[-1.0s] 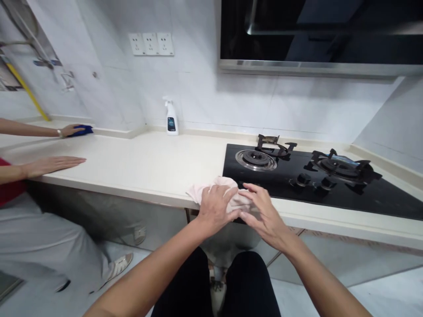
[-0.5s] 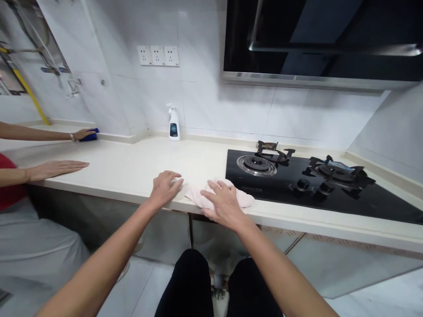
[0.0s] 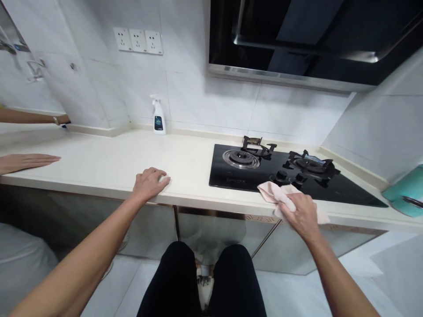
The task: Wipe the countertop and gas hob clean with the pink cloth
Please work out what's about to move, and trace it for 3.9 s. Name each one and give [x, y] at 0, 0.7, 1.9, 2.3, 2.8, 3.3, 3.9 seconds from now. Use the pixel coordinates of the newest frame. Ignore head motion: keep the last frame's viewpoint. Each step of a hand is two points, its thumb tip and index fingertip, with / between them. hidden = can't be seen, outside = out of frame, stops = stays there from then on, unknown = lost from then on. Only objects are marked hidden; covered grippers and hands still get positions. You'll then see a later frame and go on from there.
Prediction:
pink cloth: [288, 201] [247, 190] [344, 208] [233, 199] [201, 206] [198, 195] [194, 195]
left hand: [167, 179]/[165, 177] [170, 178]/[167, 176] [169, 177]/[166, 175] [170, 177]/[166, 175] [166, 177]/[166, 178] [167, 176]/[167, 176] [211, 198]/[206, 185]
right hand: [280, 202]/[282, 200] [230, 187]/[236, 183] [337, 206]/[341, 203] [222, 207]/[224, 196] [201, 200]/[196, 193] [184, 186]/[184, 180] [229, 188]/[228, 181]

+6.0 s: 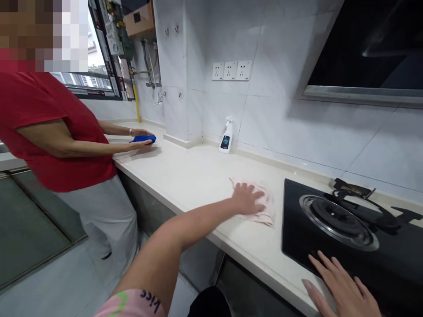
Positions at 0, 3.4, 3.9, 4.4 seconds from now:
pink cloth: [255, 200] [182, 206] [184, 209] [271, 275]
left hand: [268, 209]/[264, 194] [175, 213]/[180, 198] [179, 216]/[182, 202] [262, 276]/[269, 252]

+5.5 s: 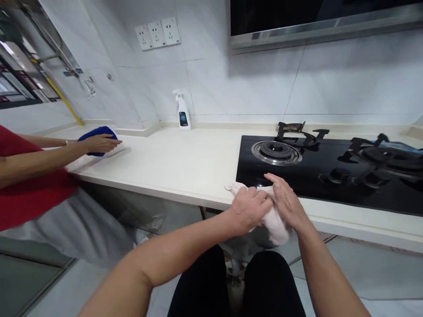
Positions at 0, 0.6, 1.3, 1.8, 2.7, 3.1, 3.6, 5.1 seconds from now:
pink cloth: [266, 211] [264, 208] [334, 218] [325, 216] [309, 212] outside [402, 209] [394, 178]
left hand: [265, 215]/[264, 201] [230, 206]/[232, 187] [209, 176]/[208, 176] stops
right hand: [278, 182]/[265, 176] [242, 213]/[239, 190] [322, 225]/[326, 207] unknown

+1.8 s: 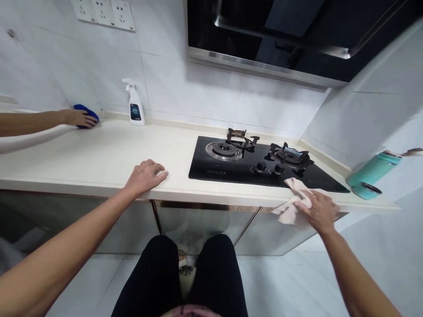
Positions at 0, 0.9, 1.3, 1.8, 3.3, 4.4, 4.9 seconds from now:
pink cloth: [253, 198] [243, 196] [301, 195] [291, 188] [288, 170] [251, 156] [247, 154]

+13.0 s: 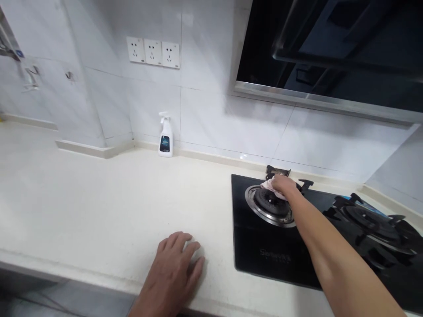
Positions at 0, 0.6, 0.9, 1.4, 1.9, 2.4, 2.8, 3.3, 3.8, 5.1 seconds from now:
pink cloth: [278, 187] [247, 196] [266, 223] [297, 216] [223, 239] [321, 278] [264, 249] [216, 279] outside [259, 300]
left hand: [196, 256]/[200, 252] [196, 254]/[199, 248] [197, 253]/[198, 248] [198, 253]/[199, 246] [192, 247]/[198, 241] [202, 254]/[200, 243] [195, 241]/[198, 233] [189, 236]/[188, 232] [199, 245]/[192, 238] outside/[280, 287]
right hand: [272, 181]/[274, 182] [243, 194]/[240, 188] [270, 234]/[259, 227] [298, 220]/[295, 213] [216, 252]/[215, 243] [333, 293]/[319, 279] [266, 264]/[262, 250] [213, 298]/[212, 275] outside [295, 268]/[289, 248]

